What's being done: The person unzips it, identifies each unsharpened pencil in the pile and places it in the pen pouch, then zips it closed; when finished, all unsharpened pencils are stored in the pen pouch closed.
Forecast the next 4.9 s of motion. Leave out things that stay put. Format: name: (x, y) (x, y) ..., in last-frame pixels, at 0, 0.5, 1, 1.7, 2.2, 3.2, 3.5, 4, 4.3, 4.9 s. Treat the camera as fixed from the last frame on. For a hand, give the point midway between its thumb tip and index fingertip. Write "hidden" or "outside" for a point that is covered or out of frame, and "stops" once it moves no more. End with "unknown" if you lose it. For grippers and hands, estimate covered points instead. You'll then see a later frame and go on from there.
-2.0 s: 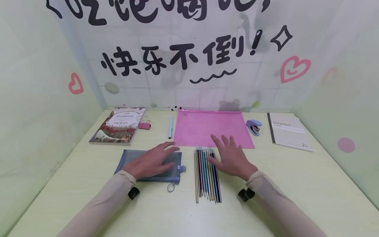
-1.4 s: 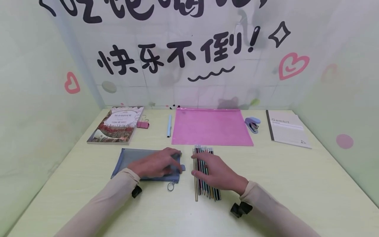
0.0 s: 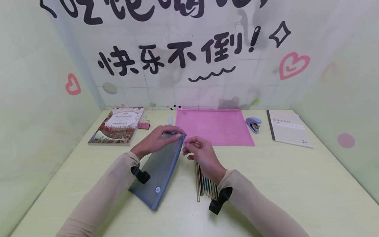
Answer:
blue mesh pen pouch: (159, 170) (153, 179) (162, 177) (166, 161) (172, 159) (169, 163) stops
gold unsharpened pencil: (197, 176) (197, 176) (197, 176) (197, 176) (197, 176) (197, 176) (197, 176) (204, 174) (206, 175) (205, 148)
left hand: (183, 135) (180, 133) (179, 134) (169, 117) (174, 124) (171, 144) (174, 147) (174, 147) (173, 146) (173, 143)
right hand: (186, 144) (182, 147) (184, 149) (185, 189) (186, 178) (195, 172) (195, 169) (193, 173) (195, 175) (190, 148)

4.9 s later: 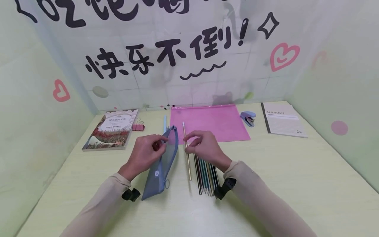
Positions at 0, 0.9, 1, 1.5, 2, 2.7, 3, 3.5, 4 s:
gold unsharpened pencil: (187, 151) (180, 147) (177, 150) hidden hidden hidden hidden hidden hidden
black unsharpened pencil: (198, 173) (198, 173) (198, 173) (198, 173) (197, 172) (193, 171) (191, 162) (182, 143) (172, 153)
right hand: (184, 147) (171, 153) (170, 153) (188, 151) (194, 167) (191, 171) (187, 160) (180, 140) (170, 154)

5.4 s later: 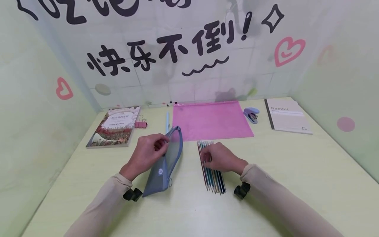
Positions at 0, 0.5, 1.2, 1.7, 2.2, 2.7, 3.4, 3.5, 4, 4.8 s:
gold unsharpened pencil: (211, 171) (211, 171) (210, 168) (213, 168) (203, 153) (186, 146) (177, 144) (176, 148) hidden hidden
right hand: (205, 165) (209, 163) (209, 166) (208, 165) (201, 151) (184, 142) (176, 142) (175, 146) (176, 151) (218, 168)

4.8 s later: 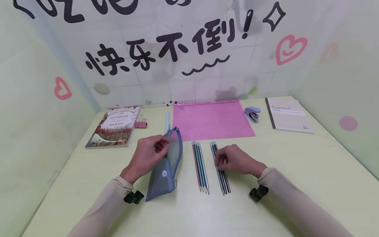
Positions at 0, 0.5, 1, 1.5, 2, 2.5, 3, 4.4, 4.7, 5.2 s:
dark striped unsharpened pencil: (220, 168) (212, 167) (213, 169) (193, 153) (174, 148) (172, 153) hidden hidden hidden hidden
dark striped unsharpened pencil: (223, 168) (223, 168) (223, 168) (223, 168) (223, 168) (223, 168) (223, 168) (217, 161) (200, 152) (184, 147)
right hand: (219, 168) (213, 167) (213, 167) (194, 151) (176, 145) (171, 157) (204, 148) (211, 154) (195, 145) (182, 138)

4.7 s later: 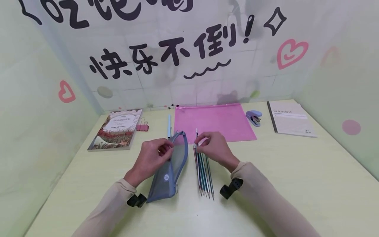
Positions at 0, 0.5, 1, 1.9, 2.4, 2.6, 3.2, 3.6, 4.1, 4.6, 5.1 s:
blue mesh pen pouch: (169, 168) (168, 169) (170, 169) (168, 167) (167, 167) (167, 168) (169, 163) (168, 163) (163, 170) (156, 170) (152, 170)
dark striped unsharpened pencil: (198, 155) (183, 150) (181, 152) hidden hidden hidden hidden hidden hidden hidden hidden
left hand: (174, 149) (176, 150) (176, 149) (172, 148) (170, 148) (171, 149) (170, 189) (164, 192) (150, 197) (122, 190) (119, 184)
right hand: (196, 148) (183, 141) (179, 152) (173, 185) (175, 188) (175, 183) (170, 177) (170, 167) (188, 141) (190, 152) (185, 176)

